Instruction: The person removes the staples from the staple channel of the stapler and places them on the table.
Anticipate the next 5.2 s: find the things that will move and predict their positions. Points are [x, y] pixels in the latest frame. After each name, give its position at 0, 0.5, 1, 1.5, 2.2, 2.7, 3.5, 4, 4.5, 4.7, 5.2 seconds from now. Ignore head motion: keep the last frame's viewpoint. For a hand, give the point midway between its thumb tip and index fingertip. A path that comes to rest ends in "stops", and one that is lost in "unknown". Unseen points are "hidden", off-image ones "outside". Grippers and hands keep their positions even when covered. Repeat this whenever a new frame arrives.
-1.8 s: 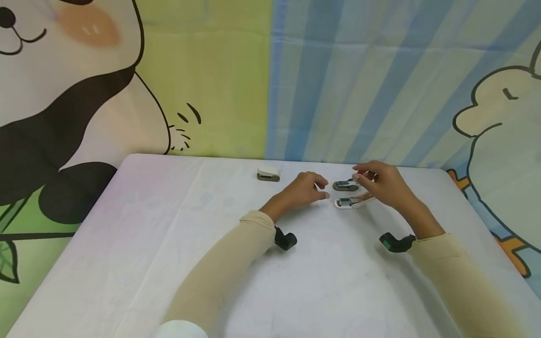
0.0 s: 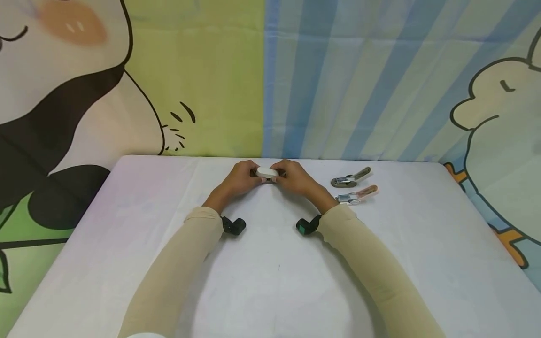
white and olive mini stapler: [266, 174] [268, 179] [279, 197] [288, 217] [293, 228] [295, 232] [295, 229] [298, 227] [300, 230] stops
left hand: [261, 177] [262, 182] [272, 202] [280, 221] [285, 234] stops
right hand: [268, 175] [270, 180] [282, 200] [290, 219] [297, 232] [297, 237] [293, 236] [296, 231] [305, 230] [307, 231] [298, 223]

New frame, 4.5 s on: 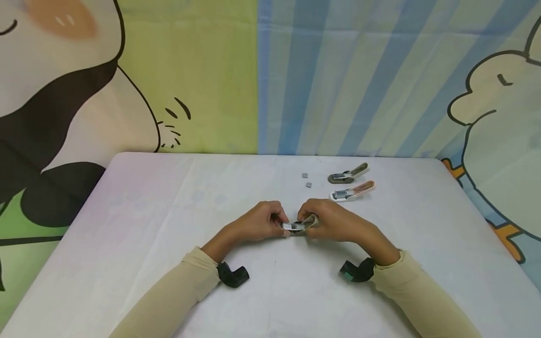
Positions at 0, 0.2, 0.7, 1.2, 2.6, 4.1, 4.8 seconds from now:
small strip of silver staples: hidden hidden hidden [288, 227] [291, 218] [306, 194] [306, 196]
right hand: [301, 226] [303, 227] [294, 219] [291, 232] [294, 222] [309, 197] [311, 200]

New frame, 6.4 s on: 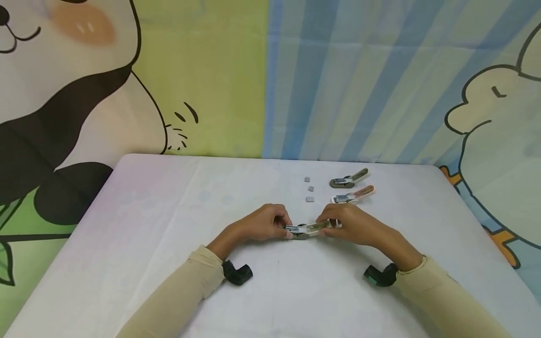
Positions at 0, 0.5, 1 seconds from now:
white and olive mini stapler: [306, 230] [316, 223] [342, 216]
left hand: [289, 234] [301, 228] [326, 220]
right hand: [317, 231] [328, 226] [353, 215]

